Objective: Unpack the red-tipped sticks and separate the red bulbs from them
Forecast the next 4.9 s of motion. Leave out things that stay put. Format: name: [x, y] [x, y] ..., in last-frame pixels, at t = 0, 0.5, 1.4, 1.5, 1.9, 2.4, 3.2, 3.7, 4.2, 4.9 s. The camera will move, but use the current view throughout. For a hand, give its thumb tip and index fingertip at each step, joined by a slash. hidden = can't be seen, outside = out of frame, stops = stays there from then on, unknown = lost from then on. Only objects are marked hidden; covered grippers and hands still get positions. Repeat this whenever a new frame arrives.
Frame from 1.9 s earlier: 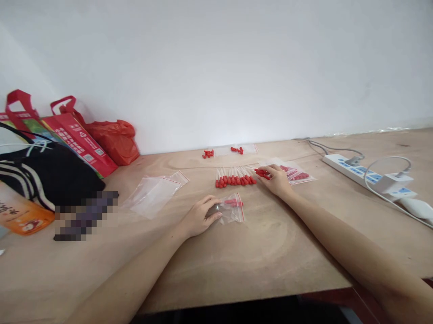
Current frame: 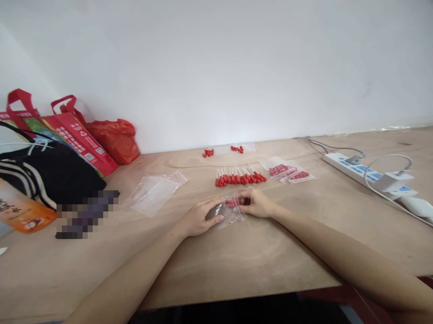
clear zip bag: [228, 210] [228, 212] [225, 212] [225, 212] [222, 212] [166, 187] [156, 191] stops
clear zip bag: [277, 168] [277, 168] [277, 168] [277, 168] [277, 168] [276, 169] [278, 156] [230, 225] [237, 217] [238, 219]
bunch of red-bulb droppers: [233, 202] [247, 202] [261, 172] [258, 176] [255, 176] hidden hidden hidden hidden hidden
left hand: [223, 217]/[227, 201] [222, 223]/[228, 202] [217, 203]/[215, 196] [217, 203]/[214, 195] [214, 205]/[209, 205] [159, 185]/[151, 182] [180, 189]/[178, 183] [211, 199]/[211, 184] [239, 215]/[242, 200] [241, 208]/[248, 207]
right hand: [234, 211]/[237, 206] [248, 211]/[246, 205] [260, 172]/[256, 168] [257, 174]/[252, 172] [255, 177]/[249, 172] [285, 166]/[294, 168] [300, 152]/[300, 156] [239, 203]/[244, 203] [247, 213]/[244, 198] [246, 213]/[241, 200]

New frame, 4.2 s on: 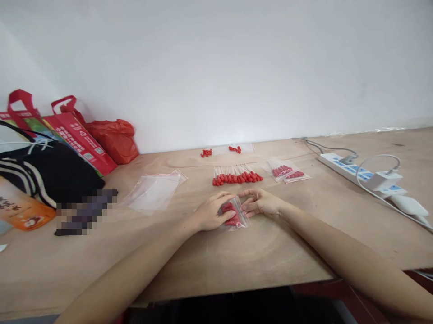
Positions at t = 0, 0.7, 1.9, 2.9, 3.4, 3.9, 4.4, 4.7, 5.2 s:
clear zip bag: [231, 214] [232, 217] [226, 218] [217, 221] [222, 213] [223, 214] [221, 211] stops
left hand: [234, 214]/[238, 198] [237, 207]/[244, 206] [235, 205]/[235, 210] [232, 208]/[231, 211] [221, 226]/[221, 200] [222, 226]/[223, 200] [219, 222]/[220, 201] [221, 218]/[221, 202] [220, 217]/[220, 203]
right hand: [242, 211]/[240, 197] [241, 211]/[237, 199] [243, 216]/[240, 214] [244, 216]/[244, 220] [243, 215]/[238, 219] [238, 223]/[233, 206] [234, 225]/[232, 212] [232, 225]/[234, 213] [235, 214]/[231, 212]

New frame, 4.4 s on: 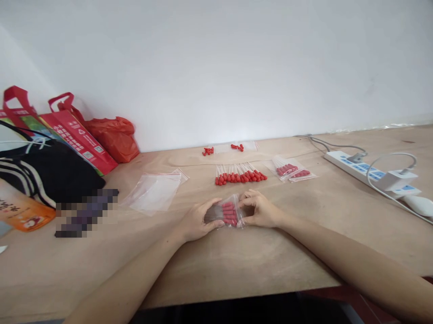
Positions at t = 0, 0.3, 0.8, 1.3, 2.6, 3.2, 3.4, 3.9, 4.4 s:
bunch of red-bulb droppers: hidden hidden [229, 208] [239, 212] [244, 204] [256, 199] [269, 187] [246, 185] [269, 169]
left hand: [223, 223]/[223, 201] [224, 219]/[224, 202] [223, 218]/[223, 203] [222, 217]/[223, 203] [221, 216]/[222, 203] [221, 216]/[221, 203] [220, 217]/[221, 202] [239, 189]/[240, 191] [213, 171]/[209, 175]
right hand: [238, 226]/[236, 213] [236, 226]/[238, 214] [238, 214]/[235, 213] [246, 217]/[240, 207] [245, 210]/[237, 206] [251, 206]/[248, 207] [267, 192]/[268, 196] [242, 185]/[240, 190] [260, 167]/[263, 176]

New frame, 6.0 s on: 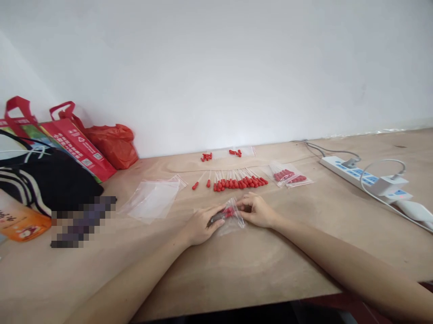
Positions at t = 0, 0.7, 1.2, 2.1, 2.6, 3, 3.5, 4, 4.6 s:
clear zip bag: [228, 219] [228, 220] [229, 220] [229, 219] [229, 219] [219, 222] stops
bunch of red-bulb droppers: [229, 213] [242, 211] [250, 213] [255, 212] [264, 209] [268, 177] [226, 177] [226, 180] [230, 181]
left hand: [222, 221]/[227, 206] [225, 224]/[228, 206] [224, 224]/[229, 206] [225, 224]/[228, 206] [225, 224]/[228, 207] [196, 188]/[199, 181] [200, 182]/[201, 176] [211, 180]/[210, 181] [206, 178]/[205, 178]
right hand: [234, 214]/[233, 212] [244, 214]/[246, 209] [254, 218]/[250, 208] [258, 225]/[247, 210] [262, 214]/[254, 207] [273, 174]/[269, 171] [224, 178]/[220, 172] [220, 187]/[221, 177] [253, 188]/[252, 188]

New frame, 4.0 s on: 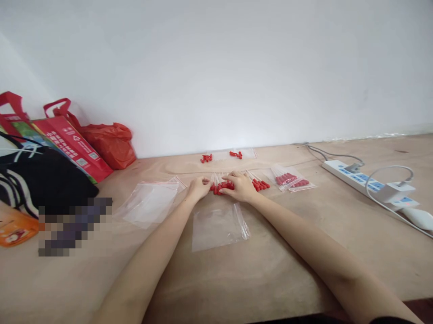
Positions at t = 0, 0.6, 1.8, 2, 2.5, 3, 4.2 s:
clear zip bag: [219, 227] [219, 227] [154, 200] [139, 212] [137, 221] stops
clear zip bag: [285, 177] [285, 177] [291, 175] [294, 171] [229, 224] [231, 224] [230, 229]
left hand: [211, 183]/[210, 183] [206, 180]/[205, 181] [146, 190]/[143, 186] [159, 197]/[158, 188] [196, 199]/[197, 192] [244, 234]/[243, 208] [242, 220]/[243, 224]
right hand: [220, 191]/[222, 180] [255, 193]/[254, 192] [300, 165]/[299, 168] [313, 157]/[312, 161] [242, 204]/[245, 204] [242, 218]/[243, 206] [242, 222]/[246, 211]

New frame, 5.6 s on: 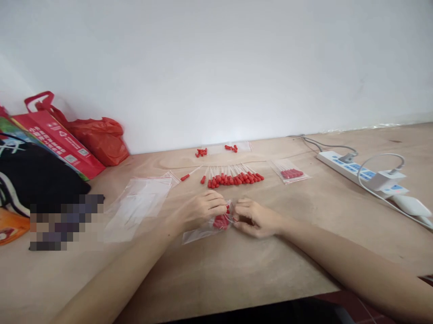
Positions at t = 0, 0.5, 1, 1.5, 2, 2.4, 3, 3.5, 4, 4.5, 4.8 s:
clear zip bag: [210, 226] [219, 218] [221, 214] [221, 214] [223, 215] [227, 211] [223, 214] stops
red-bulb dropper: [187, 176] [187, 176] [187, 176] [187, 176] [187, 176] [187, 176] [193, 170] [198, 179] stops
bunch of red-bulb droppers: hidden hidden [226, 210] [229, 208] [242, 208] [259, 185] [239, 166] [237, 172] [239, 179] [241, 177] [244, 177]
left hand: [222, 211]/[226, 217] [211, 229]/[215, 206] [215, 217]/[219, 202] [215, 216]/[219, 203] [215, 217]/[218, 203] [209, 207]/[213, 197] [192, 177]/[195, 170] [206, 177]/[205, 181] stops
right hand: [237, 225]/[237, 226] [231, 228]/[233, 220] [228, 224]/[227, 209] [231, 220]/[233, 212] [242, 216]/[239, 208] [261, 189]/[258, 186] [240, 168]/[237, 166] [236, 174]/[235, 172] [242, 185]/[235, 177] [241, 181]/[232, 176] [243, 180]/[236, 176]

